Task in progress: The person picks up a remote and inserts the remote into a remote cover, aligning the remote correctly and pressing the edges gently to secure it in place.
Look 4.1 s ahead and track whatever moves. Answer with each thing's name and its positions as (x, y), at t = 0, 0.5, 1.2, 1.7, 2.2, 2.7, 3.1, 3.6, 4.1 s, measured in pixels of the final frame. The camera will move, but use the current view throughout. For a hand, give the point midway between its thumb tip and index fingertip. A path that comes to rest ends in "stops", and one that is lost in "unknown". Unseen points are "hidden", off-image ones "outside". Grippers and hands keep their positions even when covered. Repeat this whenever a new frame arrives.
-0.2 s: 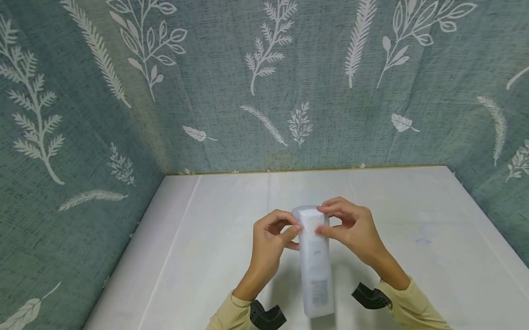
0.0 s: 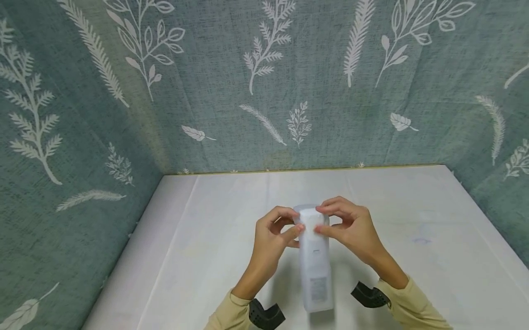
white remote in translucent silicone cover: (315, 258) (313, 255) (313, 250) (311, 247) (310, 248) (306, 250) (303, 249) (310, 256) (309, 258)
right hand: (309, 220) (320, 218) (317, 209) (314, 212) (317, 217) (317, 212) (315, 218) (312, 221) (309, 221)

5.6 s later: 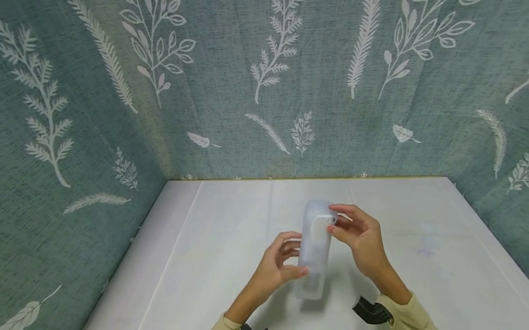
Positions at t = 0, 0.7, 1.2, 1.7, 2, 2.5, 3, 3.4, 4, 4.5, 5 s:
white remote in translucent silicone cover: (315, 250) (316, 254) (318, 250) (316, 251) (315, 251) (314, 240) (310, 237) (310, 243) (306, 253) stops
left hand: (298, 250) (310, 287) (308, 290) (309, 289) (309, 289) (301, 269) (290, 251) (289, 246) (283, 227) (281, 220) (281, 216)
right hand: (321, 218) (320, 219) (323, 212) (321, 212) (321, 210) (321, 211) (315, 226) (312, 243) (311, 271) (316, 271) (316, 258)

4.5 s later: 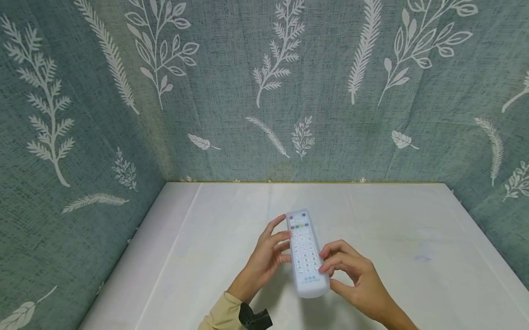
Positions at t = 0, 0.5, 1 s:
right hand: (315, 274) (315, 261) (311, 257)

